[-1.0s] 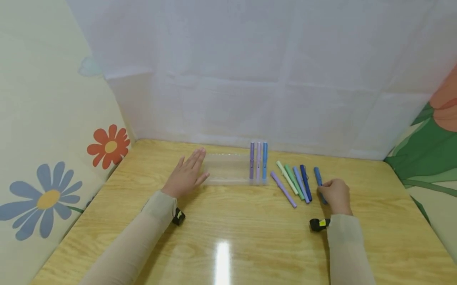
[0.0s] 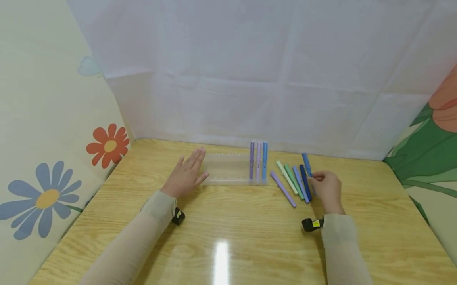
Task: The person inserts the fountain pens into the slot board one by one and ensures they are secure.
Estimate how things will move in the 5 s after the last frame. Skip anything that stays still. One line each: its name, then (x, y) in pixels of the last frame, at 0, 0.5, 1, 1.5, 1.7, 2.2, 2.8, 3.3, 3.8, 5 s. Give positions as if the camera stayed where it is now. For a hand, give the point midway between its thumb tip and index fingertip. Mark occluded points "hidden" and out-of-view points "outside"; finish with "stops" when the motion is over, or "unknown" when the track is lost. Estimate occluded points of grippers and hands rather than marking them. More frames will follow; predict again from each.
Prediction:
medium blue fountain pen: (310, 174) (304, 172) (299, 171) (292, 169) (289, 170) (283, 169) (271, 169) (260, 167) (250, 163) (246, 160)
right hand: (294, 176) (288, 174) (283, 173) (276, 171) (272, 171) (266, 172) (254, 171) (243, 169) (235, 165) (231, 161)

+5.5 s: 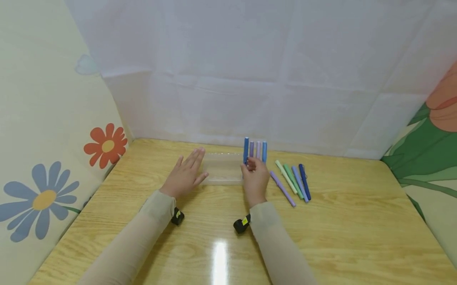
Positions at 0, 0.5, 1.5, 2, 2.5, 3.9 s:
right hand: (230, 161) (229, 161) (229, 165) (233, 160) (254, 157) (292, 181)

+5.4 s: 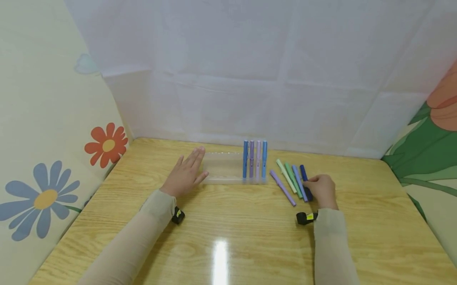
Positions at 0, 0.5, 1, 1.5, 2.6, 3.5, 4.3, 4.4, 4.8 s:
navy blue fountain pen: (306, 182) (306, 175) (298, 169) (289, 166) (264, 162) (242, 160) (239, 158) stops
right hand: (289, 183) (289, 175) (282, 170) (273, 166) (248, 164) (228, 161) (225, 160) stops

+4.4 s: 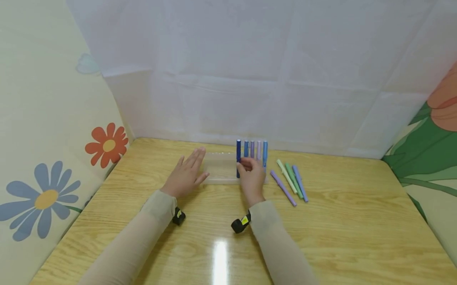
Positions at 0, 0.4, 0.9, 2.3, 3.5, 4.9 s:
right hand: (224, 160) (224, 162) (224, 163) (246, 162) (287, 174) (285, 183)

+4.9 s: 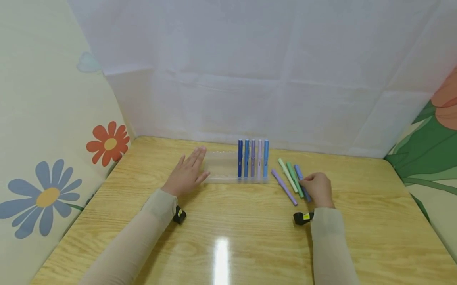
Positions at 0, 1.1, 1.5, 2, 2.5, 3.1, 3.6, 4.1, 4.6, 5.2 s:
periwinkle blue fountain pen: (303, 183) (303, 170) (298, 166) (292, 162) (282, 162) (271, 163) (256, 164) (247, 162) (240, 158) (236, 157)
right hand: (286, 182) (287, 168) (282, 165) (276, 161) (267, 162) (255, 163) (241, 165) (232, 162) (226, 159) (221, 157)

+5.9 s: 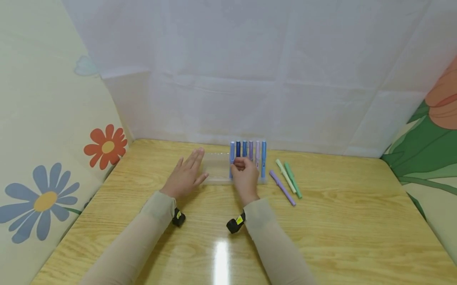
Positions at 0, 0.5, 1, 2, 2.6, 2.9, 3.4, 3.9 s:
right hand: (218, 162) (218, 163) (220, 165) (248, 162) (271, 164) (278, 169) (280, 177) (279, 180)

